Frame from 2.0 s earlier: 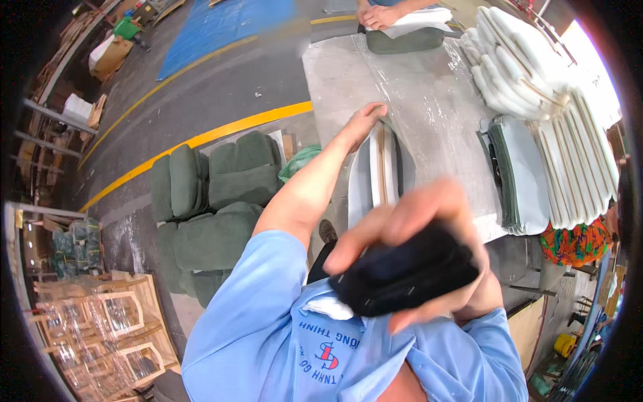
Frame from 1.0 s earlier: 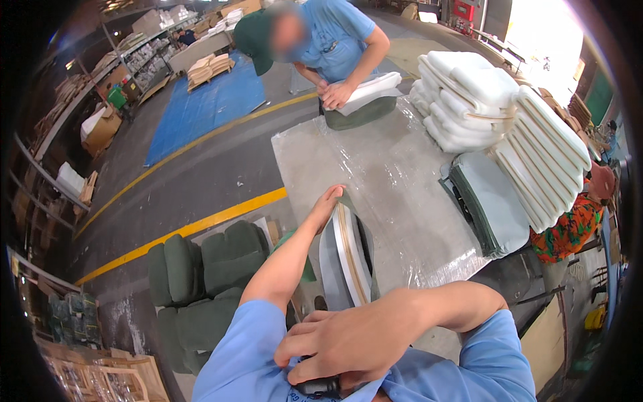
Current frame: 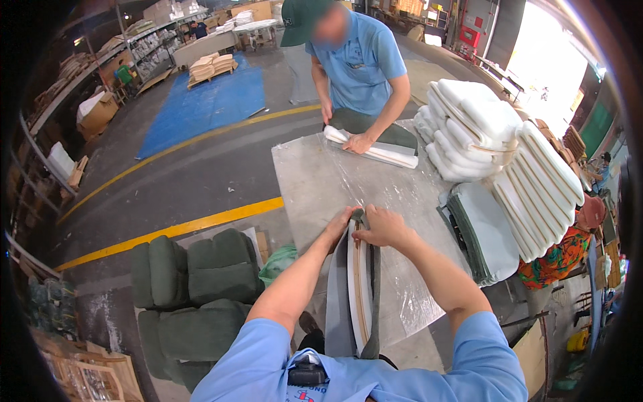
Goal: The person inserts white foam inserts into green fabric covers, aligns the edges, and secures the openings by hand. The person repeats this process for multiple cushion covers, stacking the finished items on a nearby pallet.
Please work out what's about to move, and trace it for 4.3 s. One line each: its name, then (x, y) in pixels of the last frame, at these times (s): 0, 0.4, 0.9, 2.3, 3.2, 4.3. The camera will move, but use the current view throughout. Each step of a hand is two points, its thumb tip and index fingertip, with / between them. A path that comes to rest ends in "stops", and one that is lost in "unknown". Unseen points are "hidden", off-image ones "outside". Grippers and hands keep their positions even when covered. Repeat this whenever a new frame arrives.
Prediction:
green covered cushion: (356, 286) (361, 285) (364, 291) (387, 262) (405, 265) (405, 266)
left hand: (349, 202)/(362, 208) (365, 198)/(372, 211) (385, 215)/(383, 224) (382, 327)/(364, 297) (400, 333)/(384, 289) (442, 185)/(441, 206)
right hand: (353, 235)/(364, 214) (371, 225)/(377, 225) (369, 240)/(374, 239) (411, 189)/(396, 192) (405, 200)/(400, 196) (401, 216)/(397, 218)

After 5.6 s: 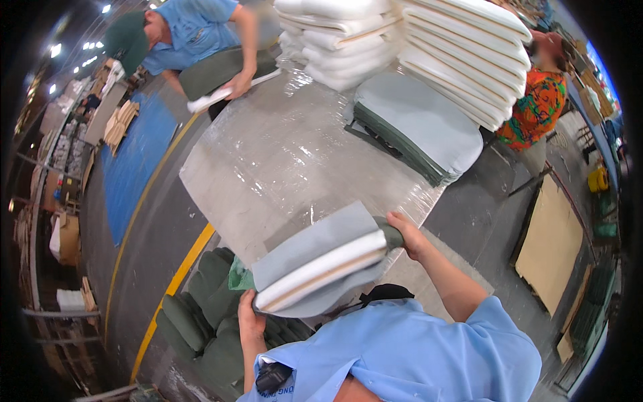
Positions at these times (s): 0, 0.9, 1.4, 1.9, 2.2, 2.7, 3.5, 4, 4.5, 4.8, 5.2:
green covered cushion: (323, 267) (310, 227) (271, 240) (331, 290) (333, 294) (331, 283) (326, 291) (324, 297) (312, 300) (315, 305) (319, 308)
left hand: (250, 287)/(257, 285) (247, 223)/(257, 220) (265, 233)/(289, 231) (328, 272)/(322, 270) (324, 276)/(319, 269) (300, 277)/(299, 284) (294, 282)/(292, 288) (287, 288)/(286, 296) (271, 300)/(268, 294) (300, 329)/(303, 314) (300, 316)/(302, 301)
right hand: (387, 213)/(383, 213) (366, 268)/(375, 244) (318, 324)/(316, 292) (374, 257)/(373, 249) (349, 268)/(353, 262) (339, 238)/(341, 242) (333, 240)/(337, 246) (337, 246)/(343, 255) (329, 248)/(326, 239) (334, 314)/(332, 299) (331, 301)/(329, 285)

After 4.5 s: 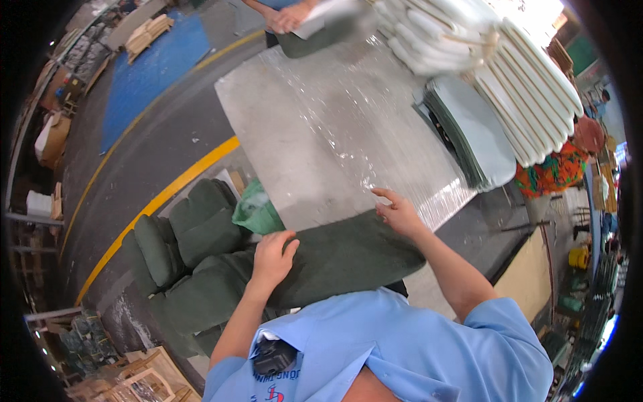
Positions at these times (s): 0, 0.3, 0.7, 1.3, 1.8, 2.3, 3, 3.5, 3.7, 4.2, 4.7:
green covered cushion: (342, 257) (345, 264) (343, 268) (336, 262) (352, 172) (351, 251) (347, 256) stops
left hand: (296, 246)/(292, 238) (321, 287)/(325, 271) (320, 272)/(322, 257) (253, 266)/(259, 257) (297, 188)/(293, 182) (330, 220)/(326, 220) (328, 218)/(315, 221) (322, 210)/(314, 212) (328, 235)/(327, 224) (324, 253)/(320, 238) (280, 257)/(277, 241)
right hand: (375, 208)/(371, 198) (368, 277)/(363, 262) (362, 263)/(358, 248) (362, 290)/(348, 261) (390, 202)/(399, 181) (366, 293)/(366, 284) (355, 204)/(357, 201) (355, 202)/(358, 198) (353, 233)/(356, 223) (377, 231)/(380, 216) (395, 214)/(390, 205)

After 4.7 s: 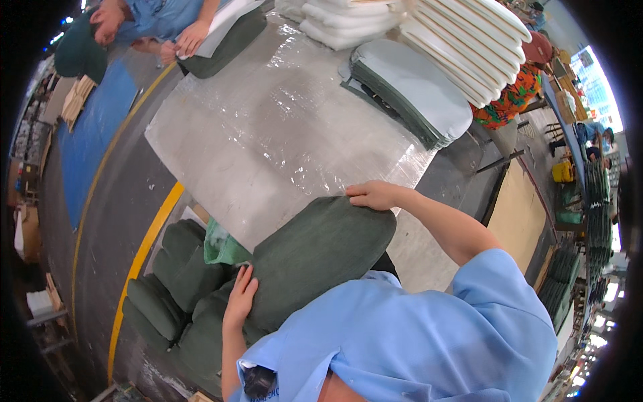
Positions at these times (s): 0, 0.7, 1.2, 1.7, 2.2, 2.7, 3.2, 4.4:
green covered cushion: (316, 257) (298, 240) (305, 232) (328, 222) (316, 239) (294, 288) (245, 359) (253, 350)
left hand: (256, 283)/(249, 267) (243, 267)/(250, 269) (234, 260)/(241, 256) (256, 264)/(254, 255) (260, 306)/(274, 289) (274, 368)/(272, 349) outside/(256, 396) (251, 380)/(258, 375)
right hand: (350, 203)/(344, 194) (340, 173)/(337, 171) (356, 158)/(347, 161) (360, 164)/(356, 170) (358, 195)/(350, 201) (321, 253)/(308, 248) (266, 351)/(260, 339) (208, 314)/(212, 304)

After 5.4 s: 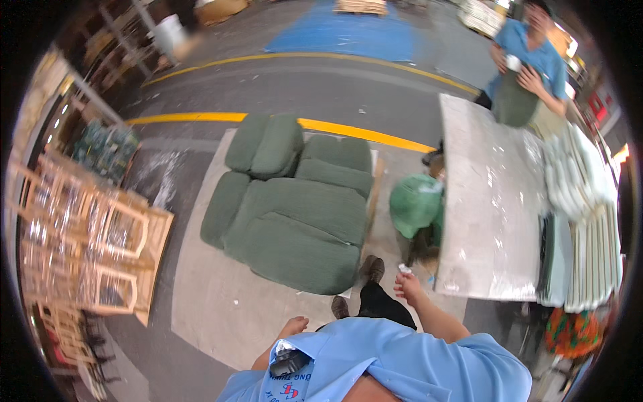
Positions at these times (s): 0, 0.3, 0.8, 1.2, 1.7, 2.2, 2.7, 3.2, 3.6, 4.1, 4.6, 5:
white foam insert: (609, 256) (609, 256) (609, 256) (609, 256) (609, 256) (615, 250) (617, 243) (611, 254) (528, 253) (505, 249) (511, 248) (516, 247)
left hand: (318, 313)/(312, 309) (325, 318)/(327, 310) (414, 315)/(409, 310) (462, 331)/(458, 324) (518, 275)/(513, 267) (523, 280)/(518, 275) (521, 276)/(515, 272) (534, 259)/(526, 255) (484, 221)/(479, 222) (454, 242)/(442, 228) (485, 255)/(487, 235) (484, 250)/(484, 229)
right hand: (395, 274)/(396, 273) (429, 339)/(431, 340) (436, 383)/(438, 383) (468, 381)/(464, 382) (558, 326)/(555, 324) unknown

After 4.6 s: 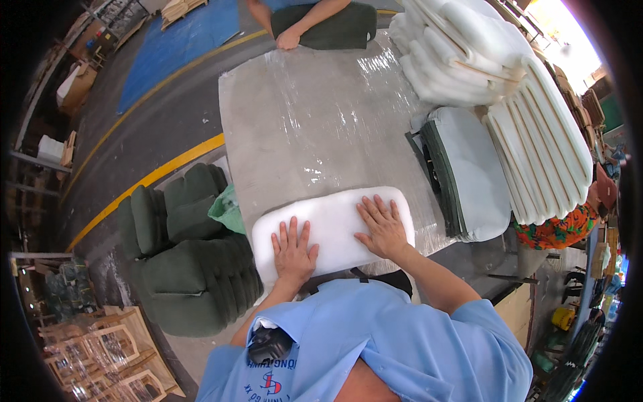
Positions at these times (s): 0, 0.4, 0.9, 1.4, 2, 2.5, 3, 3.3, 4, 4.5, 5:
white foam insert: (334, 231) (337, 230) (344, 231) (364, 250) stops
green fabric cover with grey lining: (469, 173) (469, 173) (469, 173) (475, 173) (460, 167) (450, 198) (465, 215) (470, 234) (447, 243) (439, 252) (438, 262)
left hand: (316, 245)/(307, 221) (309, 242)/(299, 218) (282, 234)/(262, 216) (254, 256)/(238, 245) (298, 280)/(289, 269) (428, 209)/(401, 179) (448, 187)/(451, 171) (469, 201)/(469, 182) (420, 224)/(426, 204) (428, 245)/(432, 234) (429, 258)/(431, 247)
right hand: (357, 234)/(360, 203) (359, 229)/(363, 198) (364, 219)/(373, 191) (452, 174)/(455, 170) (458, 149)/(456, 150) (493, 181)/(489, 183) (500, 203)/(506, 193) (475, 187)/(485, 172) (453, 213)/(450, 204) (450, 230)/(448, 224) (444, 241)/(443, 237)

